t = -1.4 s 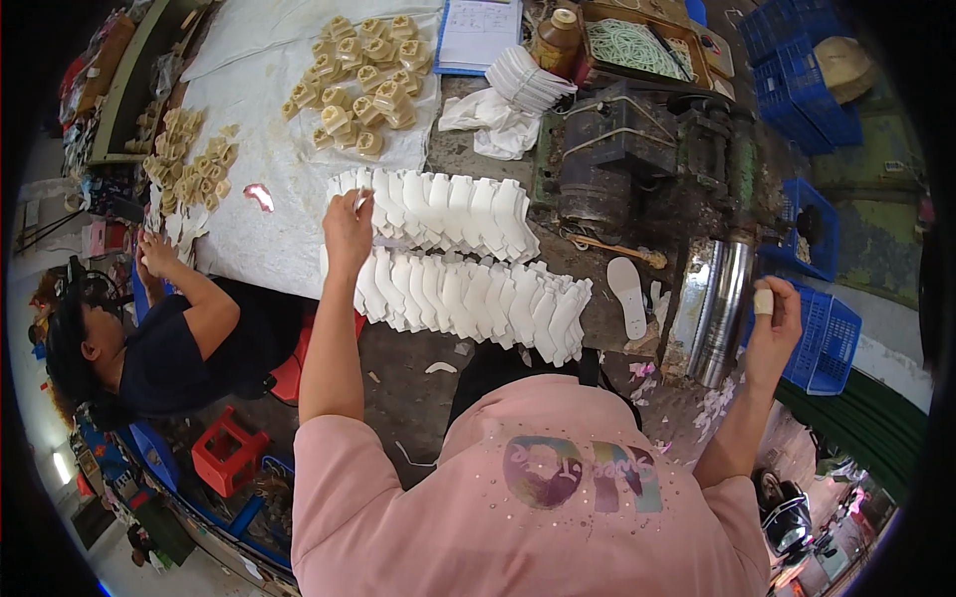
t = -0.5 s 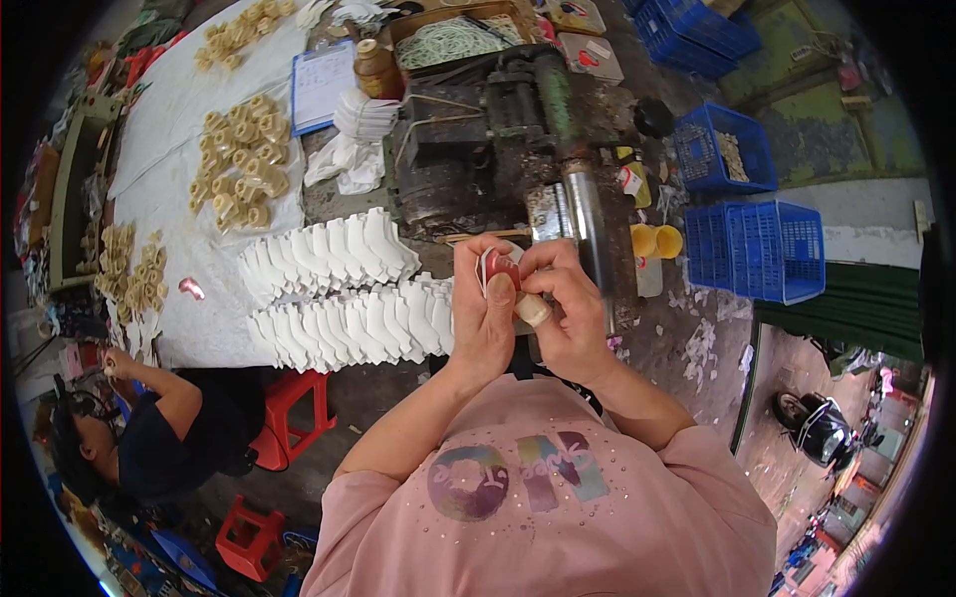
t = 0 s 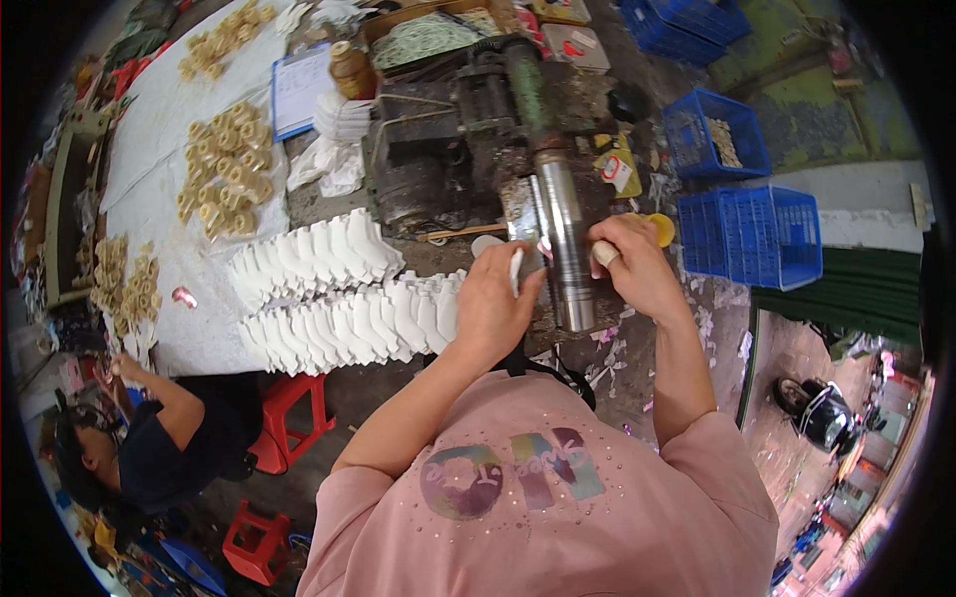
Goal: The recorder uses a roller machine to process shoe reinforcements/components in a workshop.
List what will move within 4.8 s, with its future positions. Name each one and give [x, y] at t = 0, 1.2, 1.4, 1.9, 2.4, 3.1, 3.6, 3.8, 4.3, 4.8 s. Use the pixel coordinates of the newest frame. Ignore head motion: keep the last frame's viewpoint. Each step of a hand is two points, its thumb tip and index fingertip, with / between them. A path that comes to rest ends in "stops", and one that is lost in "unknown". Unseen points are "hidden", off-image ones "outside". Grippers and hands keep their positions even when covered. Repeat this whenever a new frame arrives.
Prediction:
curved pink and white shoe piece: hidden hidden [461, 254] [486, 259] [608, 215] [320, 246] hidden hidden hidden hidden
curved pink and white shoe piece: hidden hidden hidden hidden hidden hidden hidden hidden [534, 248] [550, 265]
curved pink and white shoe piece: hidden hidden hidden hidden [440, 255] [296, 262] [357, 263] [390, 264] [499, 269] [502, 262]
left hand: [531, 272]/[523, 248] [368, 246]/[397, 232] [435, 271]/[471, 238] [475, 268]/[491, 230] [471, 248]/[465, 251] [302, 255]/[298, 249] [250, 295]/[249, 294] [273, 248]/[285, 236] [468, 259]/[473, 242] [522, 262]/[511, 247]
right hand: [610, 253]/[597, 244] [480, 278]/[471, 246] [447, 288]/[444, 266] [483, 288]/[482, 266] [642, 231]/[639, 228] [641, 219]/[638, 210] [662, 219]/[663, 203] [616, 225]/[614, 206] [554, 260]/[554, 252] [605, 238]/[603, 227]

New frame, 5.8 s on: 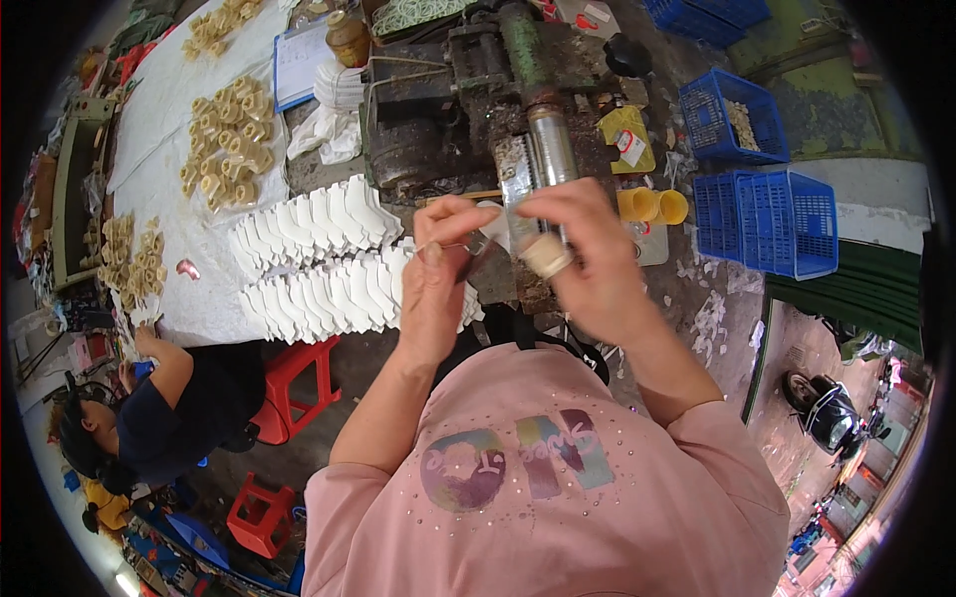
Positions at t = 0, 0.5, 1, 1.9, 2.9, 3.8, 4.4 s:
stack of white and pink shoe pieces: [339, 87] [339, 87] [339, 87] [339, 87] [285, 119] [316, 202] [264, 207]
thin rubber band: hidden hidden hidden hidden hidden [331, 211] outside
curved pink and white shoe piece: [485, 251] [608, 202] [442, 221] hidden hidden hidden hidden
left hand: [430, 239]/[483, 214] [517, 245]/[515, 215] [394, 239]/[386, 235] [338, 136]/[332, 130] [258, 125]/[288, 98] [304, 180]/[338, 170] [272, 190]/[267, 173]
right hand: [530, 239]/[529, 215] [629, 209]/[619, 203] [633, 199]/[627, 178] [663, 203]/[660, 191] [692, 256]/[696, 242] [351, 290]/[352, 286] outside

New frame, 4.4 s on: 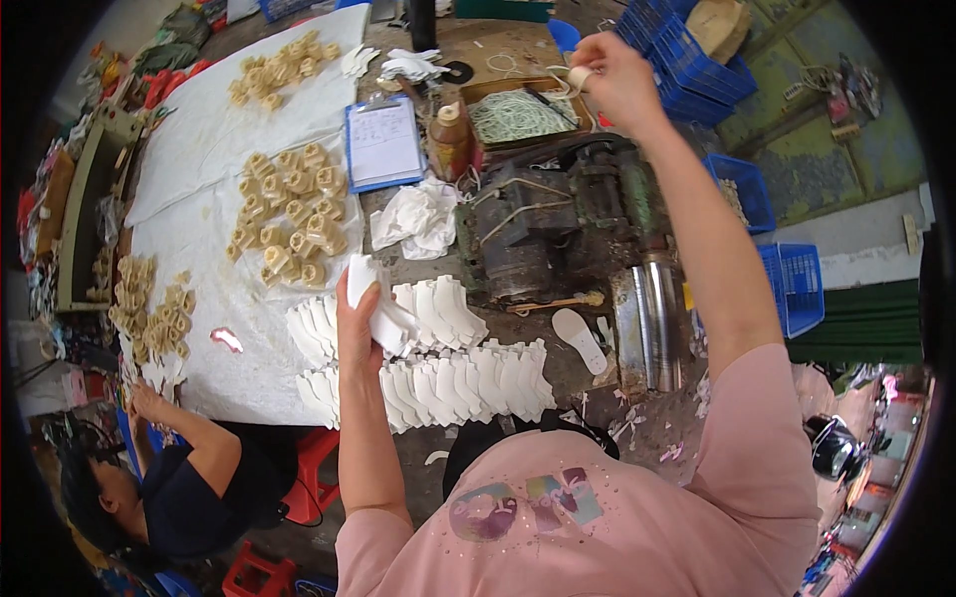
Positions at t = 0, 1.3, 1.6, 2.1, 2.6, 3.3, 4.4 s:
stack of white and pink shoe pieces: [379, 304] [399, 224] [394, 224] [352, 244] [382, 326] [518, 373] [596, 367]
smaller stack of white shoe pieces: hidden hidden hidden [410, 217] [401, 234] stops
curved pink and white shoe piece: hidden hidden hidden hidden hidden [529, 344] [683, 295]
left hand: [377, 285]/[358, 263] [408, 241]/[385, 231] [399, 232]/[389, 224] [371, 253]/[364, 233] [384, 333]/[381, 300] [542, 392]/[529, 324] [574, 367]/[560, 331]
right hand: [574, 69]/[578, 50] [413, 247]/[433, 204] [413, 248]/[426, 205] [415, 249]/[423, 212] [437, 346]/[396, 307] [544, 364]/[536, 341] [701, 301]/[700, 292]

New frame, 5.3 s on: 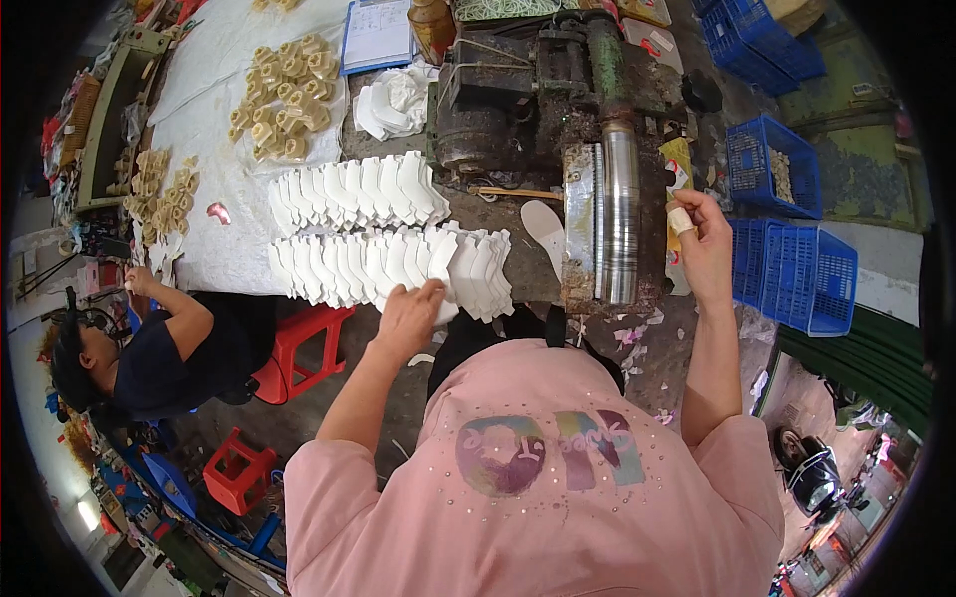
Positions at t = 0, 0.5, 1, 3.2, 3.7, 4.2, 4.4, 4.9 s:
stack of white and pink shoe pieces: [436, 310] [476, 239] [508, 236] [496, 230] [571, 265] [389, 258] [401, 311] [464, 242]
curved pink and white shoe piece: hidden [526, 221] [550, 214] hidden hidden hidden hidden hidden
curved pink and white shoe piece: hidden hidden hidden [545, 215] [640, 236] [399, 225] [399, 265] hidden
left hand: [424, 322]/[439, 297] [529, 279]/[515, 206] [565, 264]/[536, 190] [542, 256]/[511, 188] [551, 286]/[583, 220] [396, 282]/[396, 242] [387, 324]/[397, 296] [505, 273]/[489, 191]
right hand: [673, 213]/[673, 195] [547, 256]/[545, 239] [557, 243]/[567, 231] [560, 247]/[565, 241] [650, 230]/[648, 223] [661, 205]/[662, 190] [662, 197]/[663, 183] [523, 248]/[524, 231]

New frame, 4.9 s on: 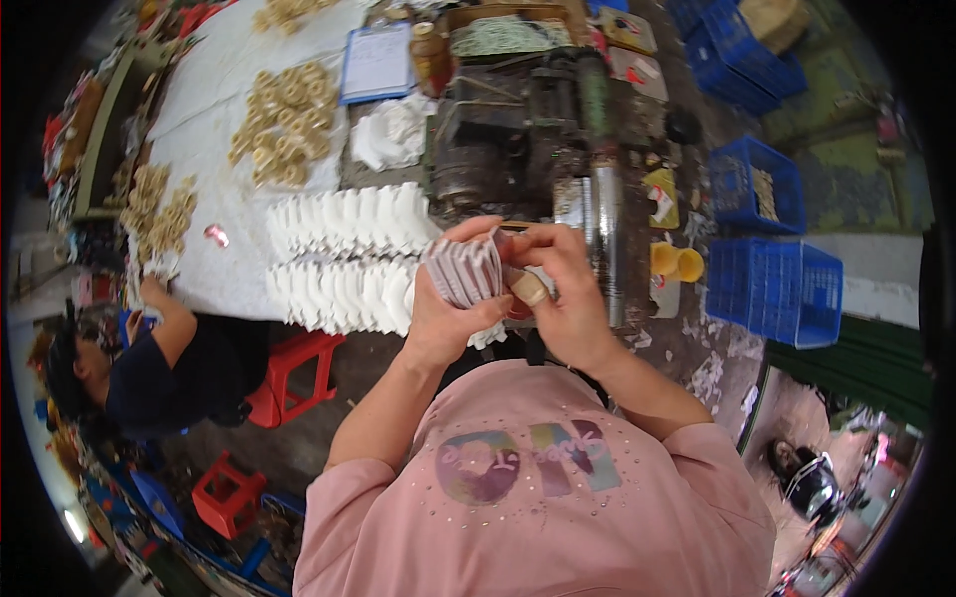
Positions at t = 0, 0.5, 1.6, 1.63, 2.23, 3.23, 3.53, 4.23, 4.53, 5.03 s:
stack of white and pink shoe pieces: [465, 270] [498, 262] [522, 239] [519, 237] [565, 287] [370, 291] [460, 272] [567, 283] [413, 269] [360, 318]
curved pink and white shoe piece: [512, 284] [535, 247] hidden hidden hidden hidden hidden hidden hidden hidden
curved pink and white shoe piece: hidden hidden [590, 242] [588, 248] [623, 261] hidden hidden hidden hidden hidden
curved pink and white shoe piece: hidden hidden hidden hidden hidden hidden [505, 258] [580, 252] [447, 241] hidden
left hand: [503, 299]/[487, 222] [545, 283]/[515, 219] [563, 269]/[538, 218] [558, 265]/[533, 216] [550, 309]/[575, 252] [393, 315]/[384, 279] [515, 302]/[498, 235] [549, 306]/[571, 250] [419, 289]/[421, 243] [357, 342]/[359, 307]
right hand: [519, 276]/[521, 260] [546, 266]/[552, 261] [590, 273]/[598, 267] [595, 273]/[605, 268] [629, 254]/[631, 244] [626, 255]/[621, 236] [509, 287]/[518, 267] [641, 242]/[641, 227] [651, 234]/[652, 221] [655, 232]/[655, 218]

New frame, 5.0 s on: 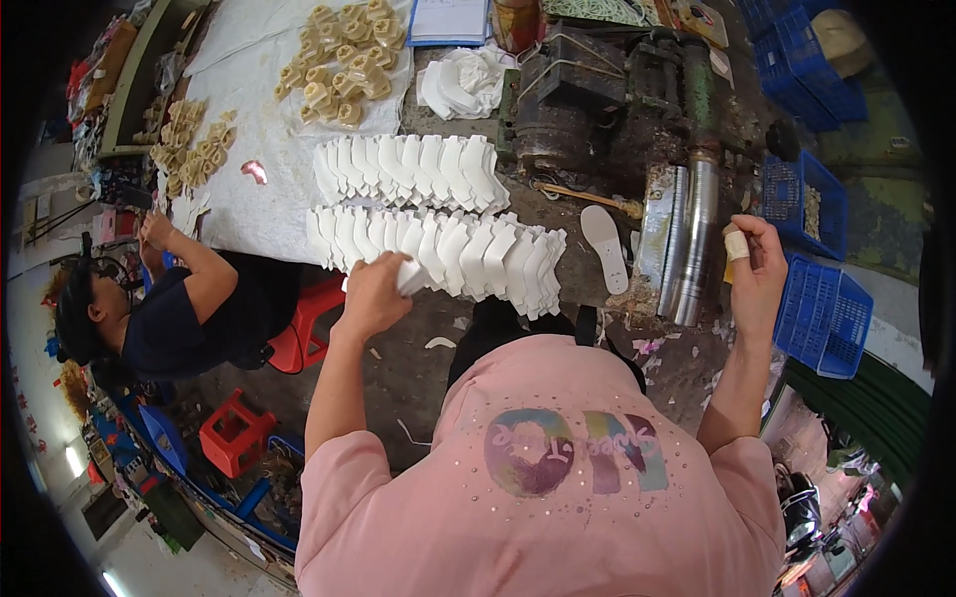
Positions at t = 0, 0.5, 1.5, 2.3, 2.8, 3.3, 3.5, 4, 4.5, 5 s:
stack of white and pink shoe pieces: [406, 276] [549, 240] [596, 258] [380, 240] [562, 247] [622, 261] [642, 268] [362, 265] [379, 234] [548, 227]
curved pink and white shoe piece: hidden [590, 231] [636, 244] hidden hidden hidden hidden hidden hidden hidden
curved pink and white shoe piece: hidden hidden hidden hidden [600, 236] [702, 247] [662, 241] [368, 236] hidden hidden
left hand: [401, 301]/[407, 265] [602, 272]/[574, 195] [584, 287]/[603, 232] [412, 267]/[396, 218] [617, 285]/[587, 197] [606, 278]/[635, 223] [623, 292]/[648, 235] [356, 274]/[360, 240] [398, 256]/[389, 204] [601, 257]/[576, 179]
right hand: [731, 235]/[732, 220] [592, 259]/[605, 251] [724, 241]/[726, 231] [716, 244]/[716, 228] [607, 252]/[615, 246] [716, 255]/[710, 251] [718, 240]/[719, 225] [725, 223]/[725, 210] [692, 242]/[690, 220] [599, 244]/[611, 239]

